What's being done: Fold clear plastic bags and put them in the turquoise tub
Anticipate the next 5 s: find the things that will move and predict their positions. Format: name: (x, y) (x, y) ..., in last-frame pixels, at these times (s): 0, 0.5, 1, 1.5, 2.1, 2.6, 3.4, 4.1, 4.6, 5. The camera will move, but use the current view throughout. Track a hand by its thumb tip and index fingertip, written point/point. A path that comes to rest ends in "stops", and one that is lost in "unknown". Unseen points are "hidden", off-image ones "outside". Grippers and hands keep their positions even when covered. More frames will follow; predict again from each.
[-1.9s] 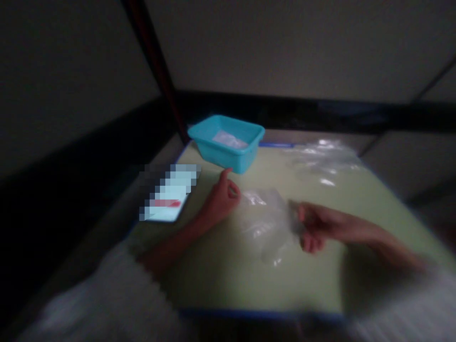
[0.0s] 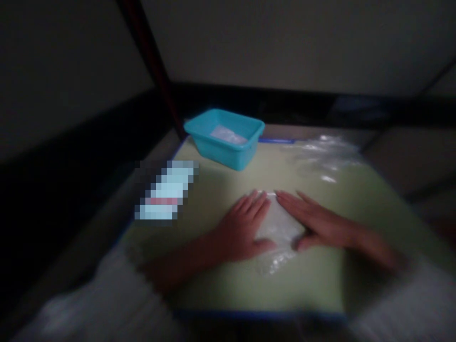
clear plastic bag: (274, 231) (273, 233) (275, 235) (274, 234) (273, 235) (273, 236) (271, 235) (269, 234) (271, 220) (266, 212)
left hand: (276, 247)/(271, 204) (270, 210)/(273, 206) (271, 218)/(274, 219) (271, 218)/(273, 214) (271, 219)/(273, 214) (272, 219)/(272, 219) (271, 219)/(272, 216) (271, 220)/(272, 216) (258, 208)/(259, 204) (252, 201)/(253, 200)
right hand: (297, 250)/(281, 198) (310, 253)/(312, 261) (319, 259)/(321, 268) (308, 255)/(313, 262) (306, 254)/(305, 259) (308, 258)/(315, 266) (305, 251)/(313, 262) (303, 244)/(300, 247) (307, 234)/(301, 235) (292, 211)/(297, 211)

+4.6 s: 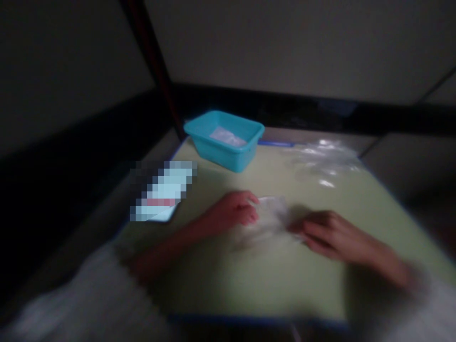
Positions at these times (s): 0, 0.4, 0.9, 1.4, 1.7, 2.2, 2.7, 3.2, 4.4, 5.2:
clear plastic bag: (268, 224) (263, 216) (266, 211) (266, 209) (265, 211) (262, 214) (262, 213) (262, 215) (261, 211) (266, 212)
left hand: (256, 211)/(256, 208) (250, 204)/(251, 203) (249, 209)/(251, 200) (253, 215)/(250, 191) (245, 227)/(251, 189) (240, 227)/(251, 202) (242, 199)/(246, 183) (242, 202)/(246, 186) (244, 195)/(245, 183) (269, 231)/(268, 203)
right hand: (304, 239)/(298, 241) (289, 216)/(294, 216) (285, 209)/(291, 208) (286, 206)/(290, 201) (287, 206)/(291, 200) (287, 209)/(289, 201) (287, 209)/(290, 202) (286, 205)/(287, 199) (283, 201)/(280, 195) (270, 216)/(268, 194)

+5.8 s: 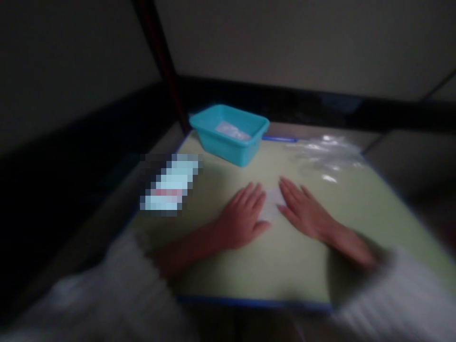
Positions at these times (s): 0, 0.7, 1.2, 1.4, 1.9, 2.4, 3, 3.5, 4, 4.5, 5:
clear plastic bag: (271, 203) (275, 204) (261, 209) (258, 210) (263, 210) (266, 207) (267, 207) (267, 207) (266, 207) (269, 207) (271, 204)
left hand: (269, 226)/(265, 196) (251, 223)/(272, 194) (232, 192)/(247, 173) (236, 187)/(248, 174) (267, 225)/(258, 191) (270, 221)/(263, 188) (272, 220)/(263, 187) unknown
right hand: (278, 208)/(278, 185) (293, 187)/(288, 194) (291, 215)/(291, 226) (288, 235)/(284, 245) (286, 227)/(290, 238) (291, 233)/(293, 243) (296, 237)/(285, 237) (293, 236)/(290, 240) (288, 228)/(290, 234) (289, 230)/(291, 234) (293, 222)/(288, 224)

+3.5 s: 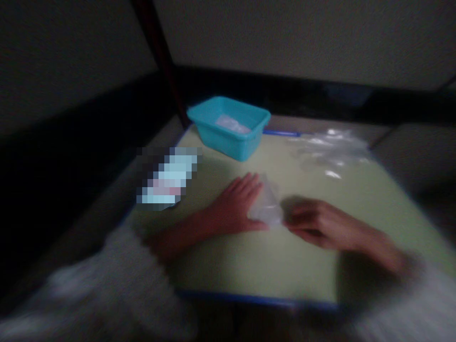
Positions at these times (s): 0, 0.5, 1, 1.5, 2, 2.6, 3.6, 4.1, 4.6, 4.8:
clear plastic bag: (267, 203) (266, 203) (269, 203) (271, 200) (269, 197) (271, 191) (263, 193) (267, 200) stops
right hand: (294, 233)/(290, 237) (288, 224)/(290, 231) (289, 227)/(291, 231) (293, 219)/(288, 221) (286, 216)/(280, 213) (275, 193)/(287, 194) (260, 225)/(257, 190) (261, 225)/(262, 185) stops

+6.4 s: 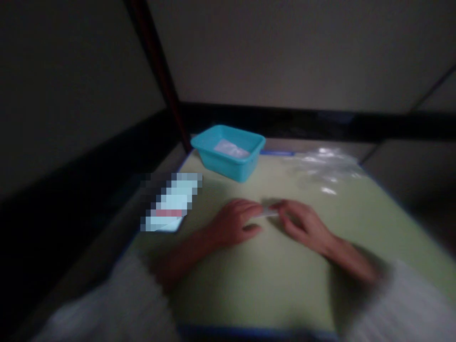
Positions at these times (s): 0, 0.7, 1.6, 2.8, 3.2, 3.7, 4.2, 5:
clear plastic bag: (269, 212) (268, 210) (259, 164) (269, 162) (266, 161) (254, 168) (260, 169) (227, 150)
turquoise plastic tub: (229, 153) (229, 153) (228, 151) (265, 183) (266, 184) (269, 186) stops
left hand: (260, 229)/(263, 214) (268, 215)/(266, 215) (222, 154)/(216, 160) (233, 178)/(236, 175) (234, 179)/(237, 176) (236, 181)/(241, 176) stops
right hand: (282, 217)/(278, 221) (277, 211)/(273, 206) (268, 161)/(264, 162) (278, 155)/(266, 140) (287, 158)/(264, 128) (280, 183)/(248, 150) (277, 192)/(243, 172) (271, 208)/(259, 216)

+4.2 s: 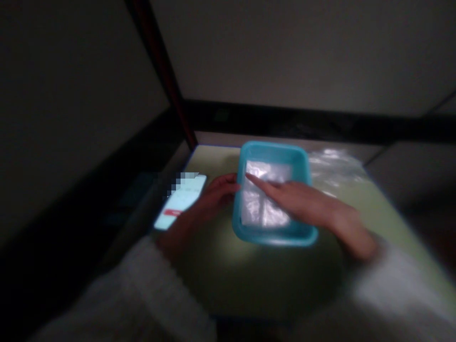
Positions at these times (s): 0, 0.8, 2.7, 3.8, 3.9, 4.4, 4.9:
clear plastic bag: (266, 177) (234, 157) stops
turquoise plastic tub: (274, 194) (274, 193) (243, 162) (233, 157) stops
clear plastic bag: hidden hidden hidden (324, 171) (323, 172) (294, 191) (285, 219)
left hand: (244, 189)/(248, 183) (243, 190)/(246, 185) (224, 165)/(222, 163) (250, 199)/(248, 200) (254, 201)/(252, 202) (268, 221)/(272, 192) (270, 208)/(264, 208)
right hand: (282, 198)/(250, 179) (275, 213)/(263, 219) (309, 169)/(296, 167) (336, 182)/(331, 182) (338, 179)/(334, 179) (290, 213)/(290, 219) (326, 199)/(301, 194)

